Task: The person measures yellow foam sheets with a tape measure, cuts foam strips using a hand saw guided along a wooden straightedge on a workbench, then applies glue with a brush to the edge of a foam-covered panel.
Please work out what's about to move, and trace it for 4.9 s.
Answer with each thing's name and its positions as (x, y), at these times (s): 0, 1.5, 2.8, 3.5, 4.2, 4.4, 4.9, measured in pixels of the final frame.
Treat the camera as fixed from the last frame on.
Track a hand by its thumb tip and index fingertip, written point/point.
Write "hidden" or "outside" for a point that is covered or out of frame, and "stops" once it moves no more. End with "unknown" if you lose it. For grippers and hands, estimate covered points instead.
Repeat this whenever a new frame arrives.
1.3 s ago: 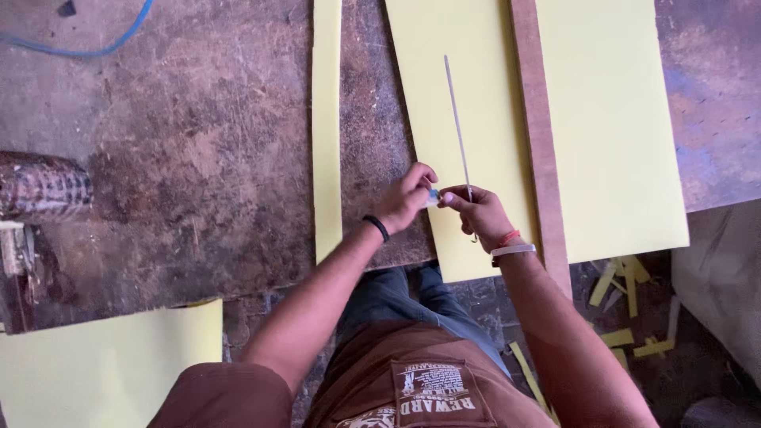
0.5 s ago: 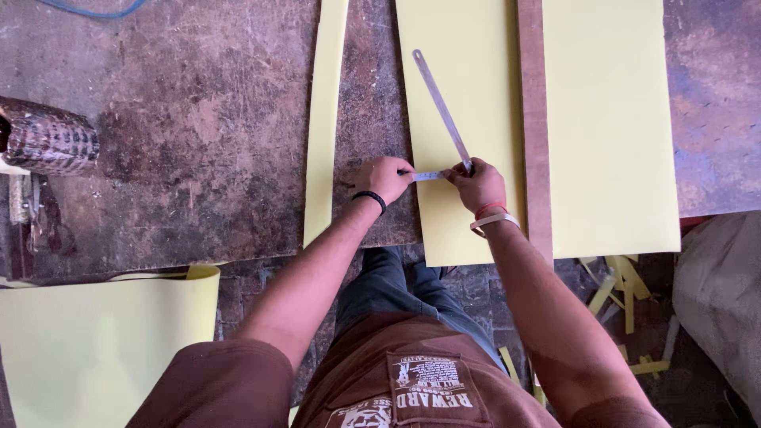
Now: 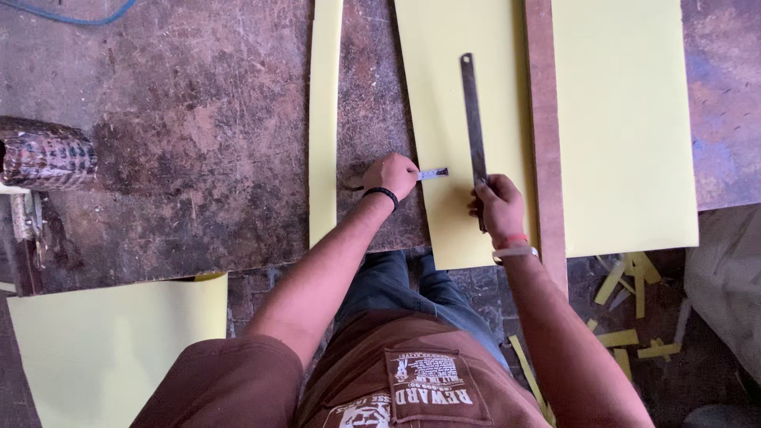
blue tape measure: (411, 175) (416, 177) outside outside outside outside (336, 12)
metal hand saw blade: (474, 137) (462, 232) (455, 17) (438, 2) (561, 94) (512, 104) (419, 137)
long wooden straightedge: (545, 119) (545, 119) (545, 119) (545, 119) outside outside outside
left hand: (414, 173)/(416, 172) (417, 176)/(419, 175) outside outside outside (389, 3)/outside (444, 51)/outside
right hand: (479, 182)/(476, 182) (466, 272)/(467, 248) (452, 72)/(460, 56) (446, 48)/(444, 29) (541, 141)/(582, 123) (512, 140)/(541, 122) (431, 176)/(460, 152)

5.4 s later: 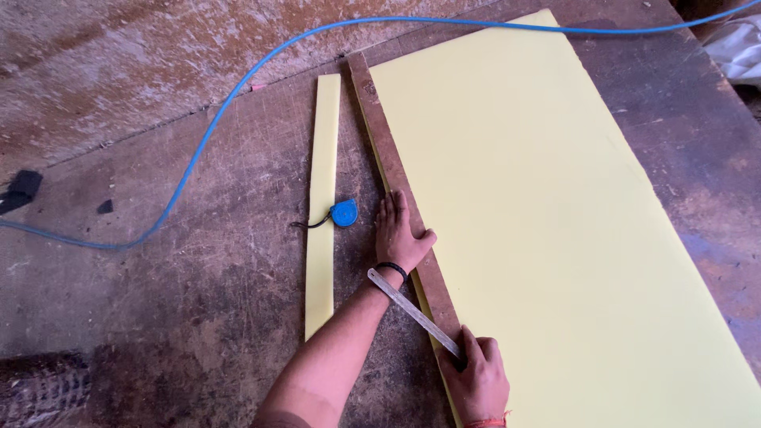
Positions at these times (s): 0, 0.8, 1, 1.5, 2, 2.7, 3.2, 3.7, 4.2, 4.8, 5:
metal hand saw blade: (419, 316) (441, 391) outside outside outside outside (519, 319) (482, 268) (440, 243) (439, 239) (429, 229)
long wooden straightedge: (416, 232) (427, 283) (431, 298) (432, 324) (432, 325) (432, 323) (413, 266) (410, 240) (408, 223) stops
left hand: (430, 230)/(396, 187) (427, 235)/(397, 193) (428, 233)/(395, 195) (434, 265)/(396, 221) (433, 263)/(397, 221) (432, 265)/(396, 223) (412, 239)/(391, 189) (409, 242)/(386, 172) (422, 216)/(382, 174) stops
right hand: (440, 351)/(463, 326) outside/(491, 405) outside outside outside outside (510, 406)/(523, 372) (477, 329)/(485, 299) (437, 300)/(441, 293) (433, 303)/(442, 292) (434, 291)/(440, 276)

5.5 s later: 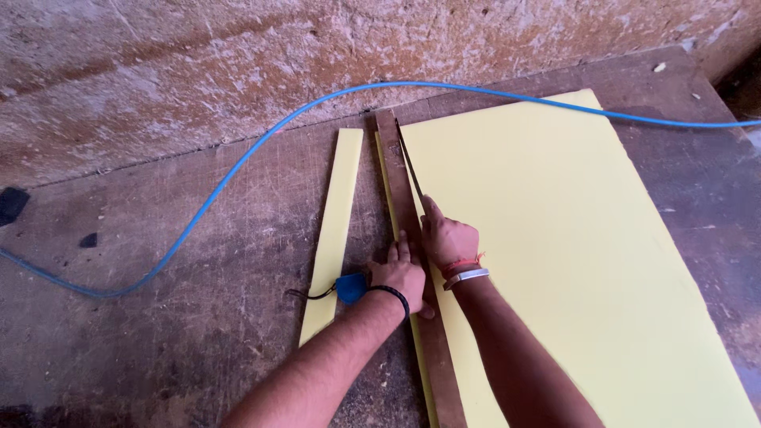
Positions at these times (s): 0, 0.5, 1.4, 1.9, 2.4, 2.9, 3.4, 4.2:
metal hand saw blade: (414, 176) (411, 180) (460, 390) outside outside outside outside (604, 402)
long wooden straightedge: (419, 279) (417, 278) outside outside outside outside outside outside
narrow yellow foam strip: hidden hidden hidden hidden hidden hidden (404, 386) (299, 354)
left hand: (429, 320)/(411, 256) (431, 323)/(415, 270) outside/(444, 408) outside/(439, 379) outside/(442, 381) outside/(429, 422) outside (366, 343)/(354, 317)
right hand: (424, 217)/(427, 194) (416, 217)/(415, 192) outside/(466, 411) outside outside outside outside outside

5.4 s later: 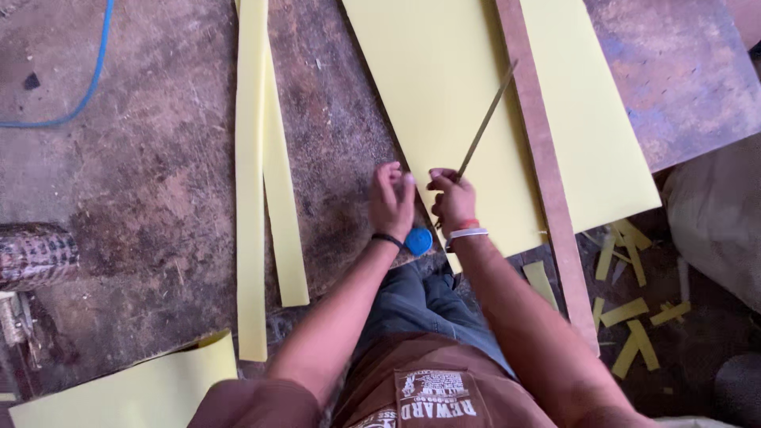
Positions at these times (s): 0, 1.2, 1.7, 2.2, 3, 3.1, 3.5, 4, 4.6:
blue tape measure: (419, 241) (426, 214) (419, 213) (403, 200) (409, 200) (408, 199) (409, 199) (410, 201) (411, 206)
metal hand saw blade: (482, 131) (471, 168) (449, 158) (447, 128) (473, 228) (468, 232) (466, 230) (461, 234) (475, 240)
left hand: (409, 177)/(396, 168) (425, 214)/(433, 199) (435, 217)/(416, 194) (412, 199)/(412, 197) (412, 196)/(412, 194) (413, 197)/(412, 194) (411, 195)/(412, 193) (412, 198)/(413, 197) (415, 205)/(417, 204)
right hand: (433, 175)/(431, 172) (445, 212)/(437, 219) (442, 204)/(444, 207) (439, 192)/(449, 189) (487, 270)/(488, 249) (484, 275)/(483, 251) (483, 278)/(481, 253) (478, 277)/(472, 253) (495, 289)/(491, 263)

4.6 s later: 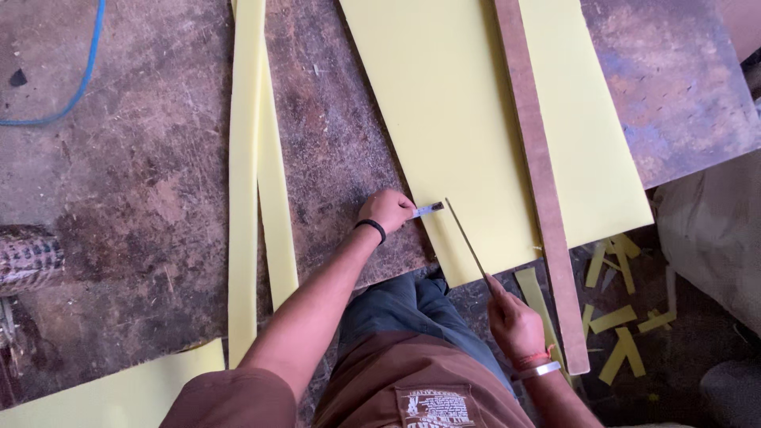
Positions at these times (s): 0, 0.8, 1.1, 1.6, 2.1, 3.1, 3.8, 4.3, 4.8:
blue tape measure: (408, 213) outside outside outside outside (294, 30) stops
metal hand saw blade: (471, 247) (413, 35) (395, 17) outside (391, 15) (415, 125) (393, 150) (396, 158) (428, 238)
long wooden straightedge: (539, 172) (539, 172) (539, 172) (539, 172) (539, 172) (402, 63) (380, 70) (377, 72) (393, 130)
left hand: (411, 211)/(413, 209) outside outside outside outside (406, 40)/outside (387, 43)/outside (381, 45)/outside (389, 70)/(355, 30)
right hand: (490, 296)/(486, 271) (425, 83)/(427, 55) (409, 60)/(409, 36) (399, 43)/(397, 23) (415, 57)/(410, 39) (426, 152)/(448, 130) (407, 166)/(424, 140) (406, 186)/(429, 149) (449, 275)/(467, 249)

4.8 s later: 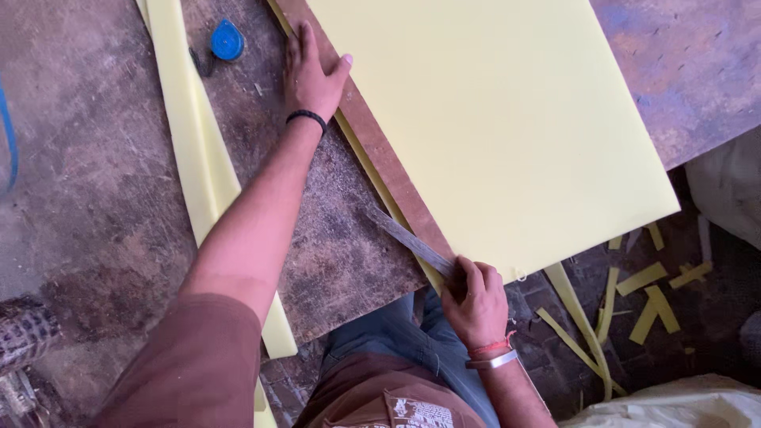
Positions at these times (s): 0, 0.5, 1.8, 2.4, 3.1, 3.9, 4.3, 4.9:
metal hand saw blade: (419, 247) (408, 260) (392, 128) (390, 132) (410, 87) outside outside (376, 117)
long wooden straightedge: (363, 128) (377, 164) (344, 92) (326, 60) (328, 59) (306, 17) (310, 30) (339, 83)
left hand: (348, 57)/(298, 16) (358, 102)/(312, 62) (349, 55)/(300, 19) (335, 27)/outside (299, 23)/outside (309, 38)/outside (307, 35)/outside (314, 35)/outside
right hand: (447, 286)/(463, 255) (434, 290)/(448, 259) (410, 193)/(403, 181) (400, 188)/(400, 169) (430, 145)/(420, 151) outside (306, 3)/outside (406, 170)/(390, 138)

